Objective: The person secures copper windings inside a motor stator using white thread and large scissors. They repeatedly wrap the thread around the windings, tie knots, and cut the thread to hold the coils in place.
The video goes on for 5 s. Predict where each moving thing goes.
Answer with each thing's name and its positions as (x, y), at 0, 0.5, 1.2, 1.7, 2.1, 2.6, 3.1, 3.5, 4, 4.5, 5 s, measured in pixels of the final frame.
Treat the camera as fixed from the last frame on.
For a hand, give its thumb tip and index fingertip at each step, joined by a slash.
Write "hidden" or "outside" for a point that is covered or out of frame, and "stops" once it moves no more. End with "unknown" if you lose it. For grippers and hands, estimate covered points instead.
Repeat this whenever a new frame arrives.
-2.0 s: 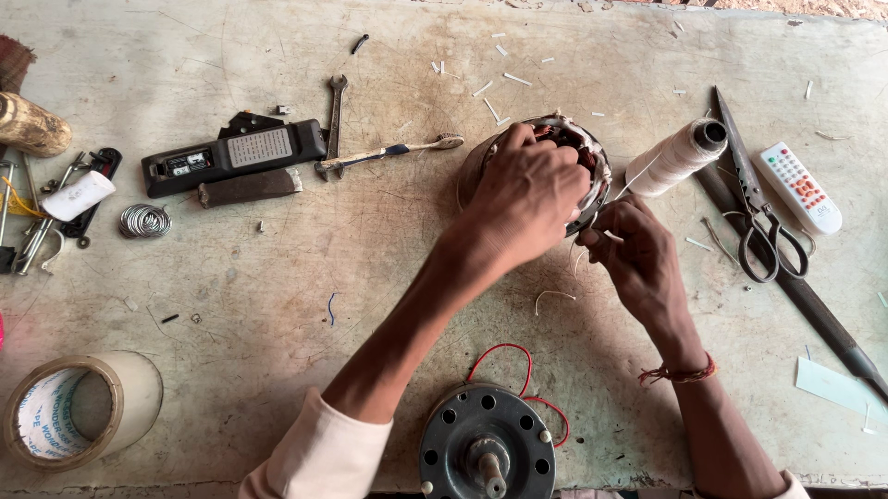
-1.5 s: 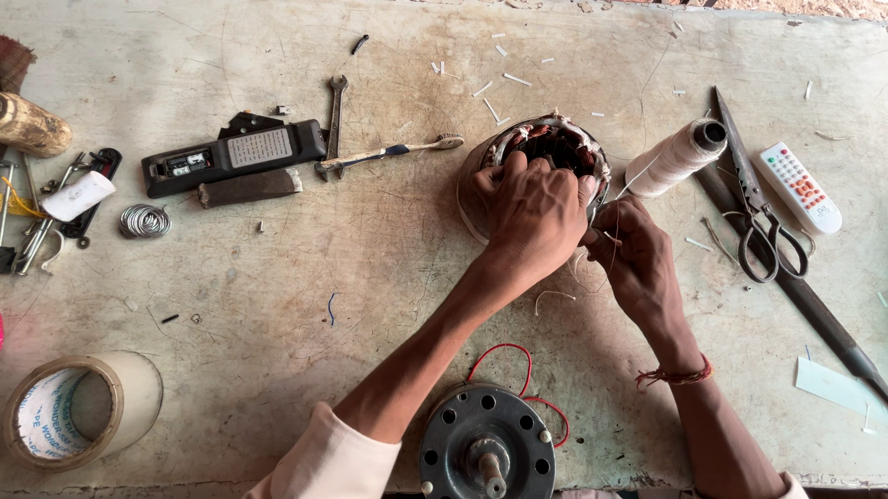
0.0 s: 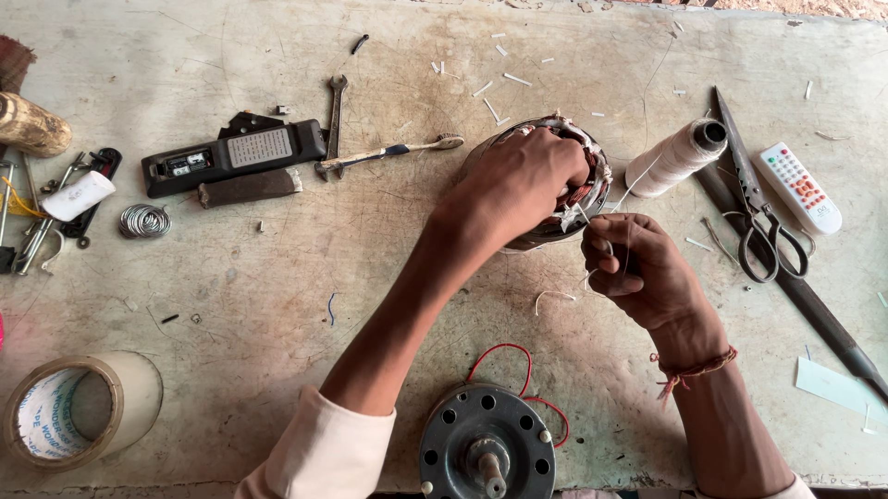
length of white thread: (619, 215) (617, 219) (620, 216) (620, 216) (623, 215) (626, 212) (626, 211) (627, 208) (627, 202) (610, 222) (572, 222)
left hand: (552, 177)/(568, 180) (564, 188)/(579, 185) (563, 188)/(579, 186) (561, 187)/(576, 186) (558, 188)/(573, 183) (556, 195)/(580, 183) (561, 188)/(575, 186) (553, 193)/(572, 187) (566, 169)/(559, 179) (585, 187)/(583, 204) (557, 182)/(569, 194)
right hand: (604, 219)/(604, 242) (610, 225)/(619, 247) (605, 217)/(617, 237) (603, 213)/(588, 231) (599, 213)/(581, 228) (583, 222)/(587, 222) (575, 227)/(576, 227) (580, 221)/(586, 224) (582, 226)/(586, 223) (601, 263)/(594, 249) (726, 242)/(702, 252)

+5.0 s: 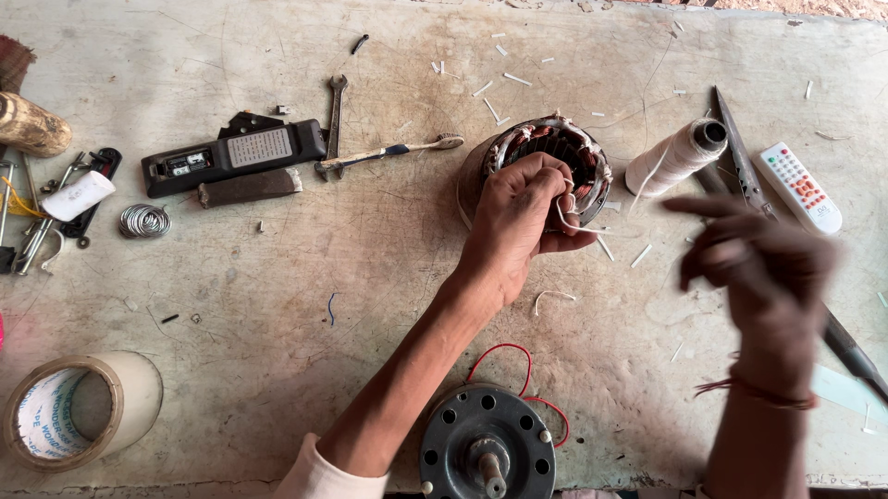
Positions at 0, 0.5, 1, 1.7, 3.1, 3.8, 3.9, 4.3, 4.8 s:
length of white thread: (572, 222) (585, 205) (594, 216) (597, 201) (594, 191) (597, 203) (597, 206) (594, 195) (599, 199)
left hand: (557, 182)/(569, 194) (569, 179)/(569, 204) (579, 202)/(570, 213) (576, 201)/(568, 207) (574, 192)/(575, 200) (577, 191)/(575, 211) (584, 180)/(588, 197) (567, 194)/(565, 184) (588, 203)/(578, 198)
right hand: (726, 242)/(702, 252) (860, 151)/(859, 129) (674, 174)/(718, 114) (584, 207)/(577, 175) (630, 185)/(629, 177) (632, 190)/(630, 183) (625, 192)/(623, 184) (630, 188)/(628, 179) (646, 186)/(639, 177)

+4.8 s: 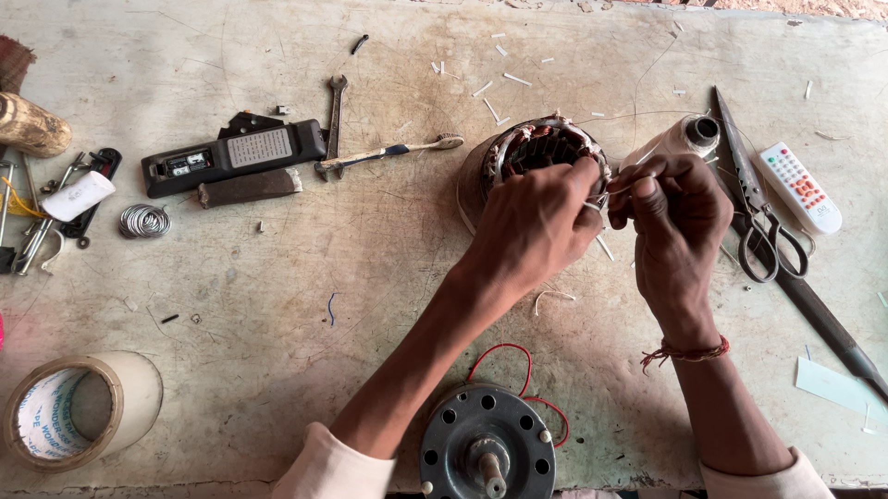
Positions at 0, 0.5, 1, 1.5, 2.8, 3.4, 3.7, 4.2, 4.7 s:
left hand: (588, 203)/(578, 199) (574, 191)/(564, 195) (585, 194)/(580, 192) (595, 195)/(585, 195) (561, 175)/(556, 186) (583, 178)/(559, 187) (565, 180)/(553, 193) (595, 184)/(576, 204) (567, 189)/(573, 177)
right hand: (646, 186)/(639, 177) (608, 218)/(601, 204) (601, 200)/(593, 182) (609, 199)/(603, 186) (620, 221)/(621, 220) (631, 202)/(606, 219) (617, 205)/(598, 227) (626, 195)/(610, 196) (586, 151)/(578, 162)

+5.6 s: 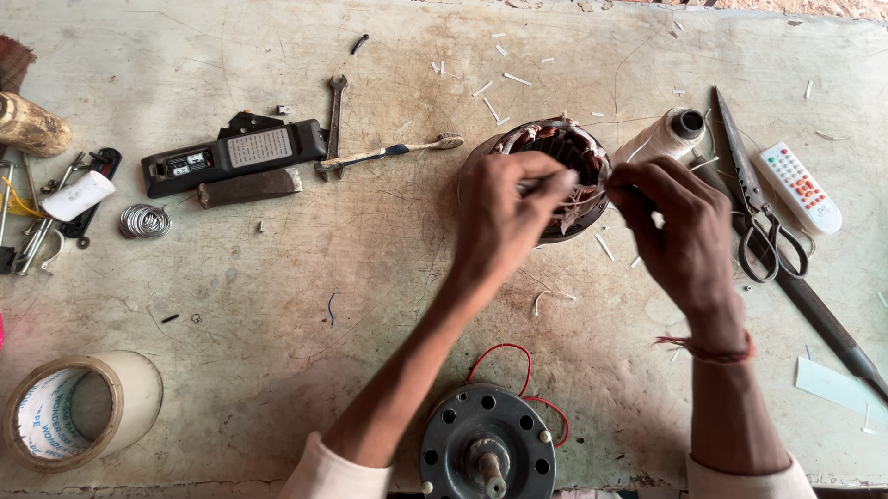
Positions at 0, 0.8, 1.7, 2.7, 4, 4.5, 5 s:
large metal scissors: (753, 201) (753, 201) (753, 201) (768, 198) (648, 322) (643, 330) (664, 320)
length of white thread: (588, 194) (591, 190) (599, 190) (601, 186) (611, 167) (598, 176) (619, 171)
left hand: (571, 168)/(568, 183) (581, 174)/(546, 187) (599, 196)/(581, 227) (598, 173)/(580, 170) (569, 193)/(568, 189) (580, 159)/(561, 175) (617, 192)/(583, 213)
right hand: (612, 192)/(611, 182) (643, 185)/(624, 196) (589, 231)/(599, 216) (772, 250)/(797, 221) (705, 401)/(615, 331) (679, 356)/(611, 350) (748, 395)/(626, 338)

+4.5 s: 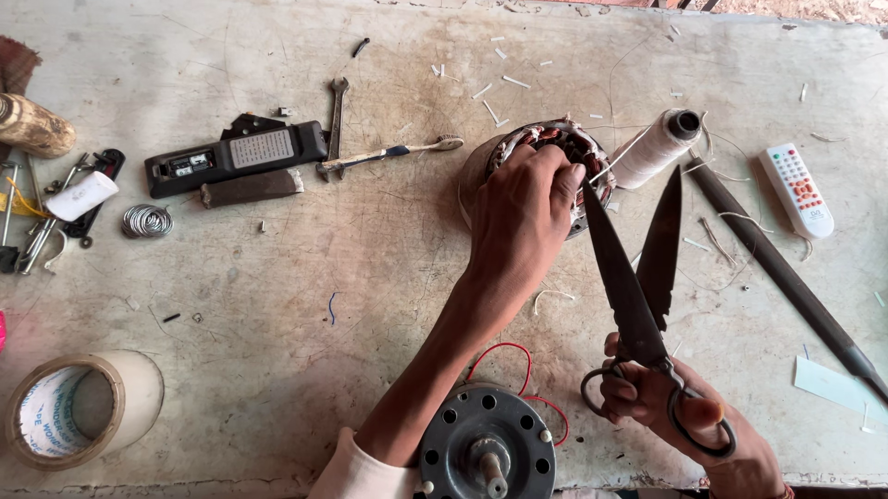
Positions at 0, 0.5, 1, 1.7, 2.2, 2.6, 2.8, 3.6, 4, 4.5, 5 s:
large metal scissors: (642, 330) (663, 320) (649, 310) (645, 319) (644, 324) (636, 321) (633, 324) (626, 321) (588, 269) (588, 260) (584, 258)
length of white thread: (597, 177) (618, 173) (620, 172) (615, 188) (612, 191) (609, 197) (607, 201) (596, 205) (607, 193) stops
left hand: (579, 161)/(561, 177) (616, 193)/(582, 214) (595, 206)/(557, 187) (582, 182)/(561, 197) (581, 199)/(565, 197) (554, 178)/(561, 167) (547, 183)/(553, 189) (558, 171)/(555, 169) (561, 176)/(550, 181) stops
right hand: (678, 356)/(610, 350) (746, 395)/(625, 339) (720, 379)/(612, 326) (722, 381)/(611, 338) (718, 383)/(610, 336) (706, 378)/(603, 338) (708, 382)/(604, 343) (731, 366)/(596, 356) (692, 303)/(552, 295) (698, 287)/(549, 287) (685, 280)/(544, 285)

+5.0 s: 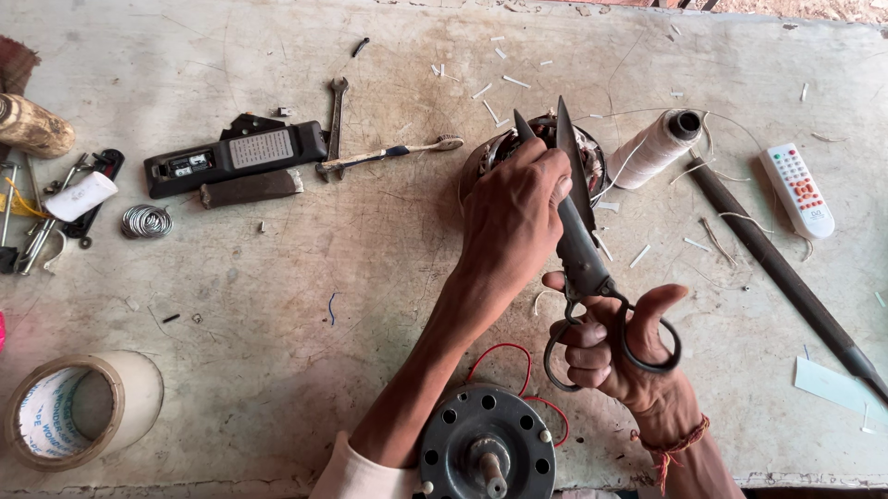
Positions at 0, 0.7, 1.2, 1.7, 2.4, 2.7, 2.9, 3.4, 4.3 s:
large metal scissors: (583, 258) (583, 260) (583, 256) (581, 258) (582, 263) (582, 260) (581, 261) (582, 259) (790, 219)
left hand: (561, 176)/(555, 183) (564, 166)/(553, 177) (562, 174)/(555, 175) (566, 166)/(554, 177) (566, 167)/(557, 176) (566, 171)/(555, 179) (568, 172)/(559, 184) (574, 164)/(567, 174) (574, 155)/(583, 169)
right hand: (683, 280)/(544, 285) (709, 298)/(542, 285) (691, 278)/(546, 282) (705, 297)/(543, 273) (707, 296)/(536, 285) (687, 281)/(554, 290) (696, 298)/(537, 288) (684, 279)/(541, 290) (769, 254)/(810, 236)

